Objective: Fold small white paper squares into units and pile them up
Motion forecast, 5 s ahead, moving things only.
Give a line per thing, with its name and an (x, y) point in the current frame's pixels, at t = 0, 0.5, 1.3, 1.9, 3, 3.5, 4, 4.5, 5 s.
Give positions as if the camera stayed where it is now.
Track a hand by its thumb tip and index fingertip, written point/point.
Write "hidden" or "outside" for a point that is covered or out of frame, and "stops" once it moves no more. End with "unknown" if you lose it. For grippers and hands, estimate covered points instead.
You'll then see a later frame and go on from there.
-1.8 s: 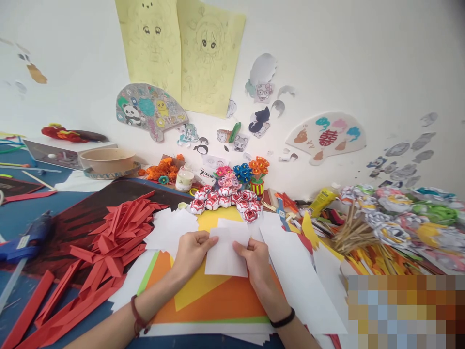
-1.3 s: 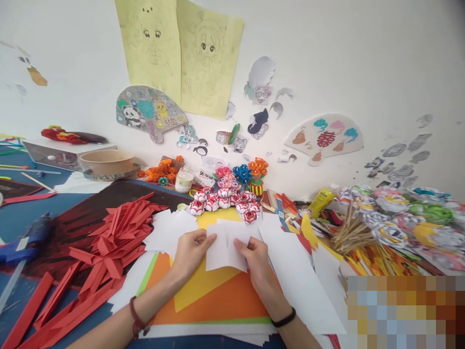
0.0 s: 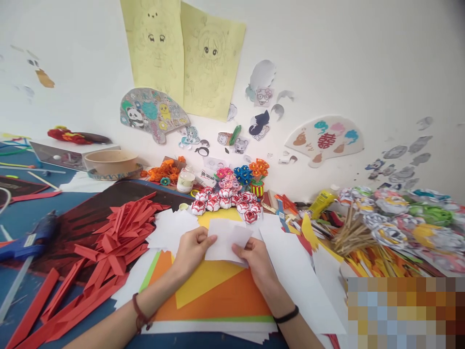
white paper square: (227, 241) (226, 237) (230, 236) (230, 236) (227, 234) (225, 237) (207, 223) (177, 228) hidden
left hand: (217, 236)/(209, 245) (216, 234)/(216, 236) (218, 241)/(215, 232) (218, 242)/(214, 235) (217, 233)/(215, 238) (221, 236)/(217, 244) (204, 223)/(199, 228) (172, 219)/(165, 221) (218, 232)/(214, 214)
right hand: (232, 245)/(232, 237) (234, 243)/(233, 231) (232, 246)/(235, 235) (232, 246)/(235, 237) (236, 237)/(229, 247) (237, 237)/(225, 251) (235, 240)/(233, 235) (233, 247)/(229, 242) (248, 232)/(244, 235)

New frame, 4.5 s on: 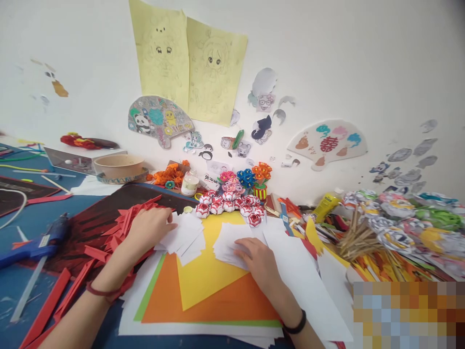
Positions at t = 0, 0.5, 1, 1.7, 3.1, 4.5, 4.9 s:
white paper square: (232, 242) (234, 243) (228, 247) (234, 239) (229, 267) (232, 263) (234, 261)
left hand: (177, 221)/(171, 223) (222, 234)/(219, 217) (218, 233)/(219, 233) (231, 243)/(239, 234) (229, 238)/(223, 247) (227, 240)/(221, 254) (229, 242)/(220, 255)
right hand: (237, 250)/(233, 245) (252, 234)/(248, 237) (240, 241)/(241, 245) (240, 239)/(238, 247) (238, 247)/(241, 261) (242, 241)/(239, 253) (243, 240)/(242, 254)

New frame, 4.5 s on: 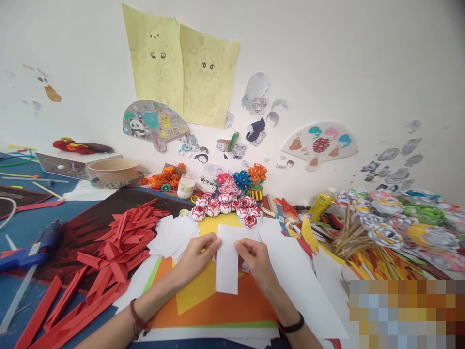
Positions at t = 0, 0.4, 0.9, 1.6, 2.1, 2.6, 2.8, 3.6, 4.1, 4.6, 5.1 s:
white paper square: (227, 265) (229, 262) (232, 261) (235, 250) (232, 258) (228, 272) (231, 271) (238, 244) (223, 259) (224, 270) (217, 249)
left hand: (222, 241)/(217, 255) (224, 243)/(216, 257) (229, 251)/(220, 263) (227, 255)/(222, 263) (225, 244)/(225, 254) (228, 252)/(226, 263) (229, 252)/(225, 263) (221, 245)/(223, 251) (217, 235)/(214, 242) (219, 238)/(215, 247) (210, 228)/(208, 234)
right hand: (237, 242)/(234, 255) (239, 241)/(237, 255) (242, 240)/(242, 254) (248, 235)/(247, 250) (243, 238)/(247, 251) (235, 243)/(236, 253) (238, 242)/(239, 252) (263, 230)/(262, 240) (232, 251)/(231, 255) (231, 260)/(231, 266) (229, 251)/(229, 238)

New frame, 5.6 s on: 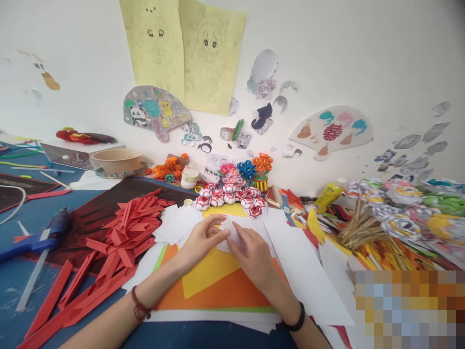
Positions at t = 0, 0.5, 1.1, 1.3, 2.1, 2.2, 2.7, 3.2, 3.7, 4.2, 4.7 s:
white paper square: (228, 236) (225, 235) (233, 239) (233, 241) (236, 241) (233, 241) (237, 235) (231, 248) (241, 246) (237, 251) (237, 258)
left hand: (228, 229)/(227, 219) (225, 230)/(221, 217) (225, 233)/(222, 217) (222, 227)/(220, 230) (232, 244)/(237, 226) (231, 243)/(235, 224) (227, 237)/(234, 231) (229, 235)/(229, 243) (231, 239)/(227, 249) (233, 244)/(229, 255) (231, 246)/(223, 254)
right hand: (232, 241)/(232, 223) (228, 243)/(230, 223) (249, 224)/(243, 236) (250, 223)/(239, 227) (241, 236)/(239, 222) (241, 236)/(243, 219) (242, 235)/(243, 227) (240, 235)/(238, 239) (252, 226)/(252, 233) (236, 238)/(245, 252) (247, 230)/(248, 242)

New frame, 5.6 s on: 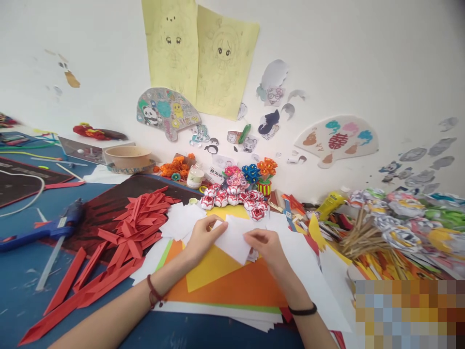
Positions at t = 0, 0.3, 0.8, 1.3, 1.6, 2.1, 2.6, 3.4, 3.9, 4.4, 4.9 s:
white paper square: (234, 242) (232, 261) (225, 239) (230, 235) (234, 228) (235, 223) (235, 218) (243, 226) (240, 226) (243, 228) (240, 232)
left hand: (228, 224)/(227, 231) (235, 237)/(230, 242) (219, 217)/(213, 224) (226, 218)/(222, 225) (239, 215)/(235, 223) (238, 219)/(233, 226) (229, 210)/(226, 220) (238, 224)/(239, 219) (240, 225)/(240, 218) (238, 229)/(237, 222) (235, 229)/(233, 225)
right hand: (246, 235)/(243, 239) (237, 246)/(235, 255) (240, 250)/(241, 261) (227, 244)/(234, 220) (232, 230)/(238, 214) (230, 228)/(233, 222) (237, 221)/(231, 216) (237, 226)/(233, 219) (245, 222)/(244, 220) (248, 221)/(249, 222) (250, 220)/(246, 222)

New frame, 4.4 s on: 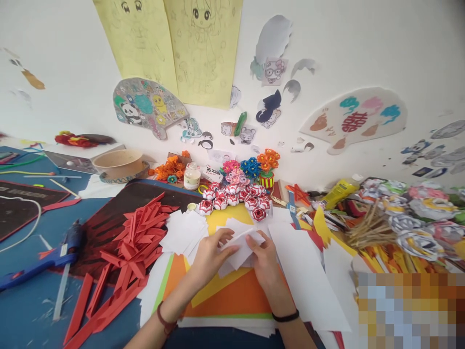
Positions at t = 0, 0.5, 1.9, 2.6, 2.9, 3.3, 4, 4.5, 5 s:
white paper square: (241, 244) (238, 249) (241, 250) (236, 252) (236, 253) (236, 253) (232, 277) (250, 244) (235, 242)
left hand: (236, 246)/(235, 237) (233, 245)/(231, 240) (225, 244)/(233, 239) (233, 242)/(233, 245) (233, 247)/(236, 249) (233, 246)/(236, 248) (231, 253)/(226, 262) (227, 252)/(223, 261) (226, 232)/(222, 242)
right hand: (247, 238)/(248, 235) (248, 237)/(245, 236) (252, 234)/(251, 237) (240, 242)/(240, 244) (243, 241)/(241, 244) (245, 240)/(242, 244) (235, 246)/(236, 253) (266, 231)/(265, 236) (246, 237)/(246, 243)

